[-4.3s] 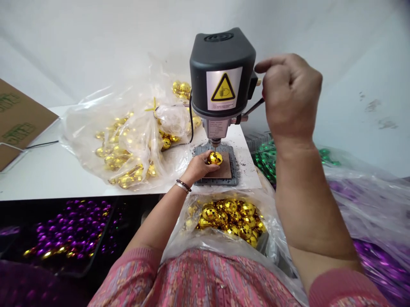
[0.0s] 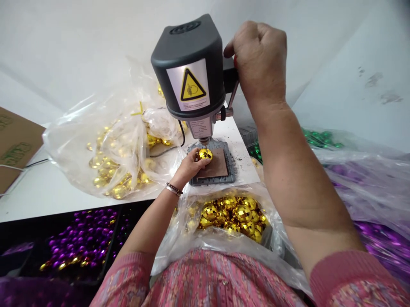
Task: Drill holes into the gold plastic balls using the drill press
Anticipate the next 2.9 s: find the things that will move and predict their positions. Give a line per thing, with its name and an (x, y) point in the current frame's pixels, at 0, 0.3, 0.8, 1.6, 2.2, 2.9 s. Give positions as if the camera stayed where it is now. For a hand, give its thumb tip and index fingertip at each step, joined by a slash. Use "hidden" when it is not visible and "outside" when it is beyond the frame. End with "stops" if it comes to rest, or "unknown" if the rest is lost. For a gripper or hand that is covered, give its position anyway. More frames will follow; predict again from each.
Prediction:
drill press lever with red knob: (234, 90) (235, 88) (235, 125) (233, 133) (237, 104) (236, 106)
left hand: (210, 160)/(206, 152) (213, 164)/(206, 149) (213, 165)/(207, 150) (213, 166)/(209, 151) (200, 174)/(205, 165) (145, 164)/(149, 161)
right hand: (246, 24)/(223, 54) (238, 31)/(219, 55) (246, 122)/(228, 101) (247, 139)/(233, 123) (260, 64)/(233, 68) (261, 68)/(231, 72)

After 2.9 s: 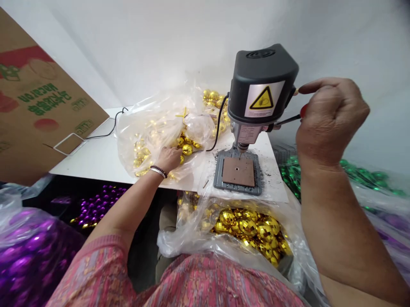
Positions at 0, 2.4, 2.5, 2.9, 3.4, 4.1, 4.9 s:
drill press lever with red knob: (292, 119) (286, 107) (286, 107) (289, 108) (294, 111) (284, 138) (295, 113)
gold faceted plastic ball: hidden (232, 158) (233, 159) (238, 163) (238, 163) (239, 164) (252, 197)
left hand: (179, 155)/(181, 154) (235, 159)/(233, 159) (236, 161)/(233, 160) (241, 168)/(237, 157) (242, 170)/(239, 157) (242, 172)/(240, 159) (251, 209)/(255, 189)
right hand: (332, 89)/(296, 89) (322, 49)/(290, 68) (322, 49)/(290, 69) unknown

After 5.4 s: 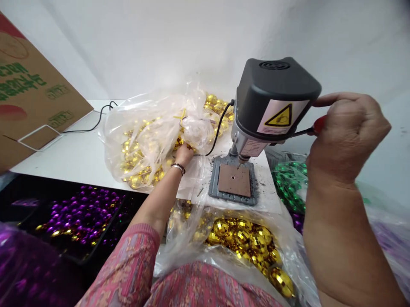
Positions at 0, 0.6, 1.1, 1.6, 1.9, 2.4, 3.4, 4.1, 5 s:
drill press lever with red knob: (304, 131) (301, 135) (297, 119) (294, 121) (292, 121) (302, 127) (285, 160) (299, 133) (304, 134)
gold faceted plastic ball: hidden (203, 166) (223, 172) (230, 171) (235, 172) (235, 172) (236, 173) (246, 198) hidden
left hand: (191, 152)/(190, 144) (201, 162)/(204, 157) (227, 175)/(225, 169) (237, 176)/(232, 168) (240, 180)/(236, 169) (241, 180)/(238, 171) (241, 181)/(238, 174) (249, 215)/(252, 191) (190, 148)/(185, 137)
right hand: (346, 103)/(309, 100) (347, 104)/(309, 106) (332, 74)/(304, 86) unknown

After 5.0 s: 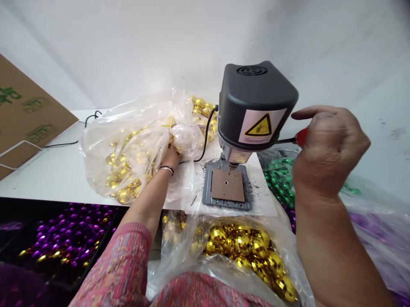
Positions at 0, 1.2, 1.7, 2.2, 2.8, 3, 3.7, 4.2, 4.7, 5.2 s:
drill press lever with red knob: (288, 141) hidden (278, 127) (279, 125) (280, 160) (280, 160) (275, 162) (284, 140) (287, 141) (287, 143)
gold faceted plastic ball: hidden (212, 173) (223, 176) (227, 177) (228, 178) (228, 178) (228, 179) (249, 222) hidden hidden
left hand: (181, 155)/(176, 144) (218, 178)/(215, 171) (231, 179)/(225, 175) (234, 185)/(230, 171) (234, 186)/(231, 172) (234, 186)/(230, 173) (233, 187)/(228, 171) (248, 231)/(247, 197) (170, 152)/(170, 148) (194, 164)/(196, 166)

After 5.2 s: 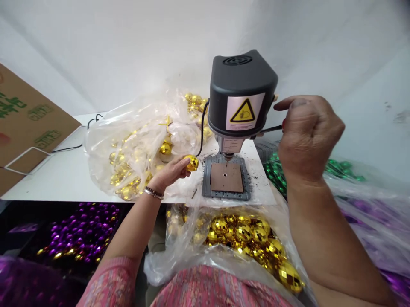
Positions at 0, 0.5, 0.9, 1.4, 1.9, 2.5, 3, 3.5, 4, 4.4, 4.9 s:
drill press lever with red knob: (274, 129) (274, 131) (276, 132) (272, 141) (267, 150) (273, 129) (273, 129) (274, 131) (273, 122) (275, 125) (276, 128)
gold faceted plastic ball: (191, 163) (219, 168) (223, 170) (227, 171) (226, 171) (227, 172) hidden hidden hidden hidden hidden
gold faceted plastic ball: hidden hidden hidden hidden hidden hidden hidden hidden (216, 171) (221, 171) (226, 170)
left hand: (191, 158)/(194, 161) (224, 168)/(223, 164) (228, 174)/(224, 163) (232, 178)/(229, 167) (231, 178)/(229, 167) (231, 181)/(227, 165) (180, 160)/(182, 156) (183, 160)/(176, 152) (219, 177)/(217, 166) (224, 176)/(221, 166) (229, 180)/(227, 163)
right hand: (301, 104)/(271, 108) (301, 101)/(271, 112) (301, 105)/(274, 114) (285, 139)/(265, 131) (276, 158)/(262, 145) (301, 114)/(273, 107) (303, 103)/(270, 103) (302, 108)/(272, 108) (296, 84)/(272, 100) unknown

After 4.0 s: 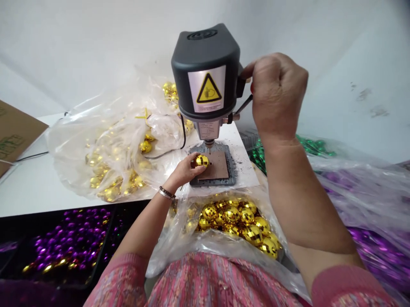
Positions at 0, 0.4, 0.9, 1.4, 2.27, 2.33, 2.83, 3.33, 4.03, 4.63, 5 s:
drill press lever with red knob: (245, 103) (246, 105) (247, 108) (244, 127) (239, 131) (238, 136) (246, 111) (244, 113) (245, 115) (246, 114) (245, 107)
gold faceted plastic ball: (201, 161) (206, 160) (211, 159) (211, 158) (211, 159) (211, 160) (212, 172) hidden hidden hidden hidden
gold faceted plastic ball: hidden hidden hidden hidden hidden hidden hidden hidden (171, 158) (204, 160) (204, 160)
left hand: (204, 166)/(202, 155) (209, 165)/(206, 155) (214, 168)/(212, 152) (214, 167)/(213, 154) (214, 167)/(213, 157) (215, 167)/(213, 157) (216, 185)/(217, 165) unknown

